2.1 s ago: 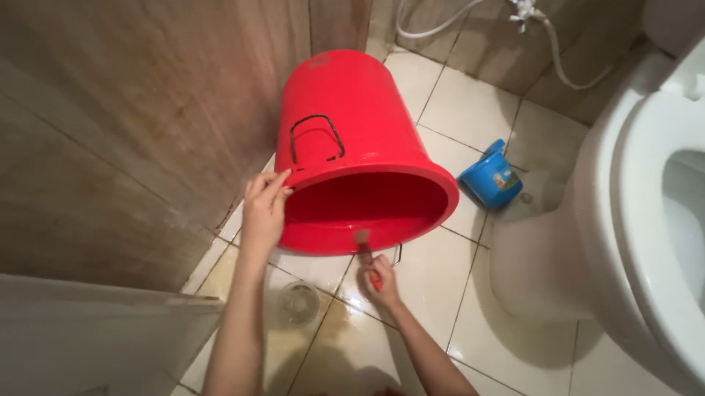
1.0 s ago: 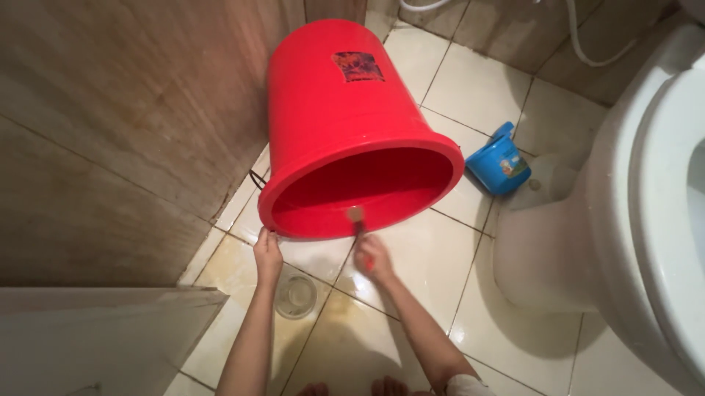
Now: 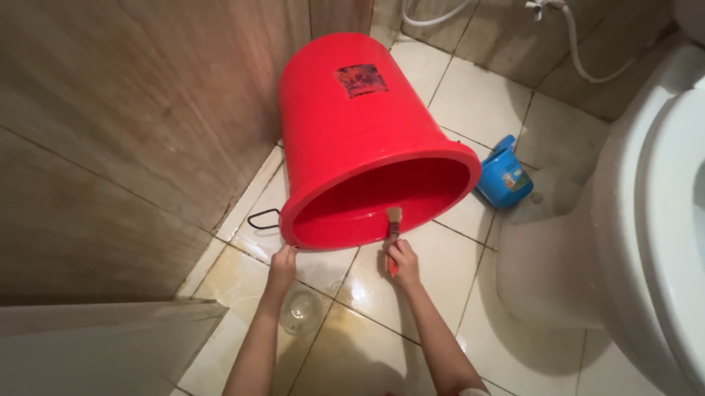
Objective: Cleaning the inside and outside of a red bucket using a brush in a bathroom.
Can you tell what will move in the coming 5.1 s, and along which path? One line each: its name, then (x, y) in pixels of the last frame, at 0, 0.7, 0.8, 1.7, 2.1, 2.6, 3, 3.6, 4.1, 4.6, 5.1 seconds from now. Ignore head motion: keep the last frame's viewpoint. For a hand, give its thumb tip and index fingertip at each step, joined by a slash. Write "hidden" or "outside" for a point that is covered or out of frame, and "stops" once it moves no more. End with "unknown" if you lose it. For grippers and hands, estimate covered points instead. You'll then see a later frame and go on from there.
red plastic bucket: (367, 143) (371, 147) (367, 145) (356, 137) (368, 135) (370, 135) (367, 132) (361, 131) (359, 127) (404, 132) (368, 142)
orange-handled brush: (393, 241) (354, 265) (346, 263) (362, 244) (359, 227) (347, 240) (346, 251) (381, 231) (355, 235) (413, 230) (393, 230)
left hand: (291, 246)/(295, 248) (299, 245)/(301, 246) (297, 245)/(299, 243) (305, 224)/(298, 216) (274, 218)/(267, 198) (285, 216)/(283, 194) (287, 213)/(285, 196) (279, 213)/(262, 188) (275, 194)/(249, 169) (348, 162)/(349, 137) (290, 206)/(279, 191)
right hand: (379, 250)/(381, 250) (354, 276)/(355, 276) (348, 276)/(351, 274) (359, 250)/(359, 258) (353, 238)/(354, 238) (350, 244)/(354, 250) (353, 252)/(357, 258) (370, 242)/(367, 238) (352, 243)/(351, 240) (399, 241)/(402, 239) (382, 243)/(383, 238)

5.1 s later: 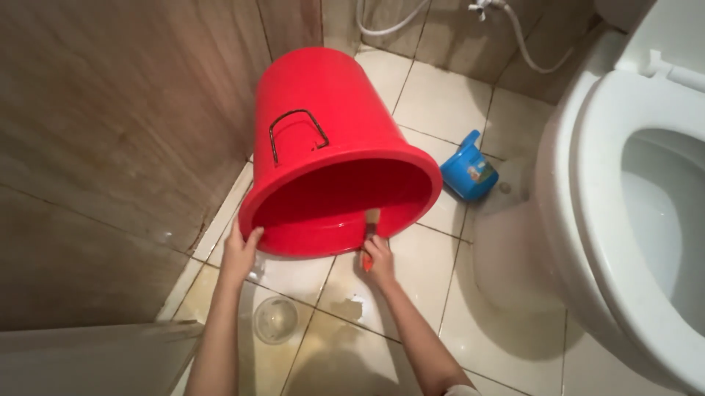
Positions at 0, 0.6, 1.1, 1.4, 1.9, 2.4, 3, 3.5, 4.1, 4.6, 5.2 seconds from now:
red plastic bucket: (334, 154) (348, 147) (345, 141) (323, 144) (328, 144) (361, 135) (339, 139) (326, 143) (322, 144) (334, 139) (331, 139)
orange-handled brush: (369, 239) (328, 251) (318, 245) (353, 222) (327, 236) (351, 252) (333, 243) (343, 258) (356, 245) (356, 245) (360, 239)
left hand: (261, 226)/(249, 211) (300, 237)/(299, 245) (275, 229)/(265, 216) (264, 236)/(257, 232) (260, 244)/(246, 229) (292, 196)/(283, 170) (274, 227)/(260, 217) (283, 238)/(273, 238) (257, 223)/(231, 207) (272, 216)/(266, 201) (264, 221)/(261, 202)
right hand: (360, 252)/(360, 248) (328, 261)/(327, 260) (316, 254)/(320, 253) (347, 228)/(350, 227) (326, 247)/(328, 250) (353, 257)/(354, 260) (330, 254)/(333, 255) (339, 265)/(341, 269) (357, 246)/(359, 254) (361, 244)/(368, 252) (363, 241)/(370, 248)

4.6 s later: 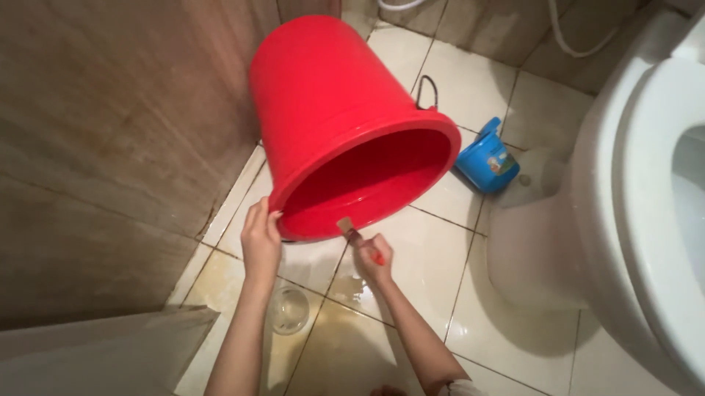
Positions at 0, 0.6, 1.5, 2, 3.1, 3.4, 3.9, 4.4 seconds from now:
red plastic bucket: (345, 130) (341, 129) (338, 135) (352, 133) (364, 129) (376, 130) stops
orange-handled brush: (360, 241) (365, 234) (349, 240) (356, 247) (369, 242) (381, 242) (356, 235) (363, 227)
left hand: (276, 211)/(270, 195) (266, 215)/(264, 195) (260, 216)/(257, 197) (311, 222)/(300, 207) (301, 223)/(281, 212) (310, 223)/(293, 214) stops
right hand: (365, 240)/(373, 249) (368, 236)/(374, 245) (349, 240)/(354, 247) (361, 248)/(369, 254) (375, 240)/(385, 250) (390, 245)/(398, 251) (359, 235)/(368, 237) (368, 225)/(371, 227)

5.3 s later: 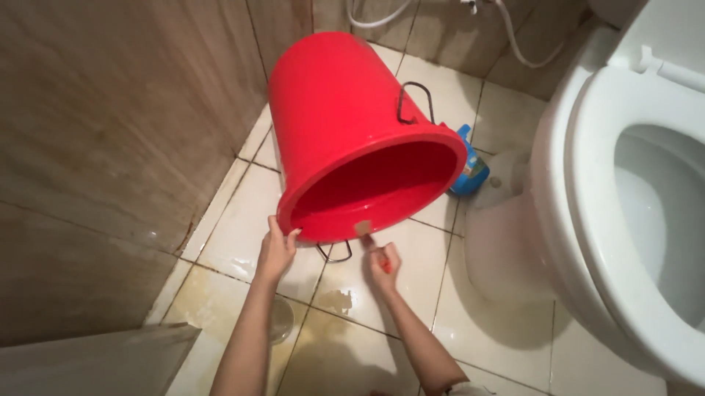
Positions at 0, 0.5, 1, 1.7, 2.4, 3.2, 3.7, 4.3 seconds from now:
red plastic bucket: (358, 139) (355, 138) (330, 135) (330, 137) (335, 142) (330, 144) (358, 142) (373, 153)
orange-handled brush: (373, 246) (351, 243) (338, 226) (297, 242) (365, 237) (363, 230) (375, 204) (356, 237)
left hand: (296, 227)/(281, 218) (294, 229)/(274, 218) (282, 241)/(274, 227) (283, 242)/(280, 235) (258, 213)/(244, 186) (281, 240)/(278, 238) (297, 220)/(274, 194) (323, 227)/(302, 190)
right hand: (378, 244)/(384, 254) (352, 247)/(352, 247) (334, 232)/(336, 233) (299, 242)/(309, 246) (365, 243)/(366, 237) (362, 235)/(358, 231) (370, 207)/(370, 203) (355, 238)/(364, 243)

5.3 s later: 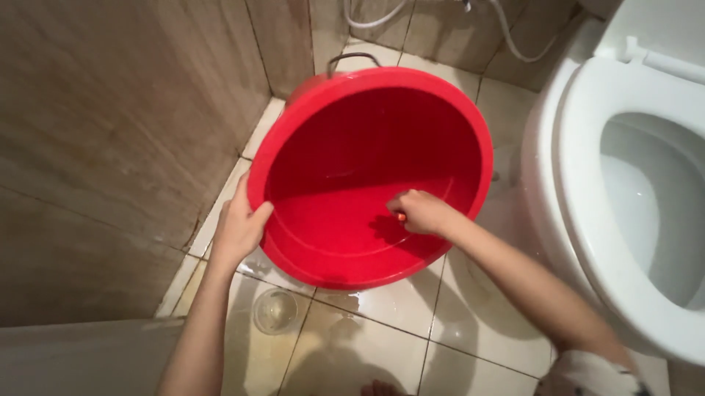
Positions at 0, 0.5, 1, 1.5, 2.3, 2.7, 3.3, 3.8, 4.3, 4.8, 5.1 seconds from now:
red plastic bucket: (369, 176) (366, 181) (354, 180) (356, 148) (345, 161) (349, 162) (352, 167) (345, 172) (333, 177) (332, 172) (333, 168)
orange-handled brush: (399, 211) (338, 219) (347, 210) (352, 311) (292, 317) (322, 330) (304, 218) (297, 227) (286, 195) (290, 195) (285, 238)
left hand: (270, 201)/(257, 162) (269, 241)/(254, 211) (258, 254)/(248, 232) (247, 200)/(233, 174) (246, 228)/(227, 203) (253, 233)/(237, 208) (257, 242)/(237, 217) (262, 256)/(238, 238) (255, 265)/(203, 256) (261, 266)/(210, 254) (263, 262)/(211, 251)
right hand: (407, 220)/(400, 215) (332, 220)/(337, 213) (337, 196)/(343, 202) (363, 319)/(355, 305) (290, 327)/(287, 316) (338, 349)/(328, 331) (311, 220)/(307, 213) (316, 230)/(317, 228) (292, 212)/(279, 207) (300, 213)/(280, 195) (316, 250)/(286, 234)

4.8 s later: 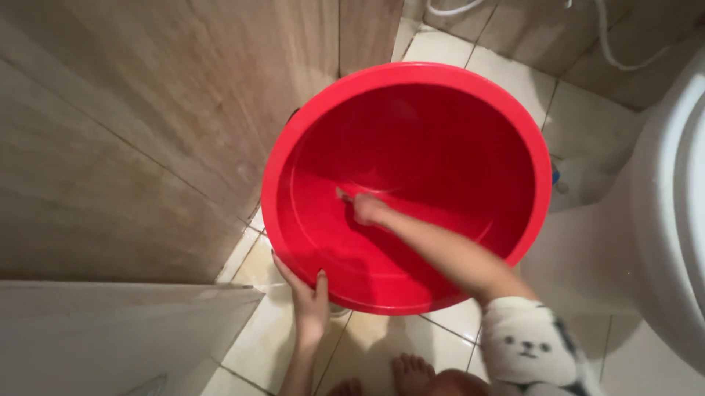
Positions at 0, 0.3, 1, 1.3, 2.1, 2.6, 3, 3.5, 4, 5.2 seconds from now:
red plastic bucket: (405, 187) (408, 183) (399, 187) (403, 195) (389, 178) (395, 184) (392, 183) (410, 195) (397, 187) (428, 189)
orange-handled brush: (348, 199) (347, 247) (326, 209) (344, 234) (316, 238) (328, 215) (325, 237) (318, 198) (336, 236) (387, 249)
left hand: (322, 273)/(274, 253) (324, 268)/(276, 250) (319, 276)/(270, 258) (319, 278)/(271, 257) (311, 269)/(261, 249) (314, 273)/(263, 249) (314, 273)/(262, 249) (316, 273)/(269, 247) (314, 276)/(263, 255) (321, 256)/(278, 230)
right hand: (357, 218)/(338, 197) (377, 264)/(347, 243) (346, 239)/(334, 221) (363, 258)/(334, 216) (345, 268)/(317, 229) (335, 241)/(320, 201) (338, 261)/(309, 219) (333, 221)/(319, 209) (323, 271)/(326, 215) (393, 275)/(383, 254)

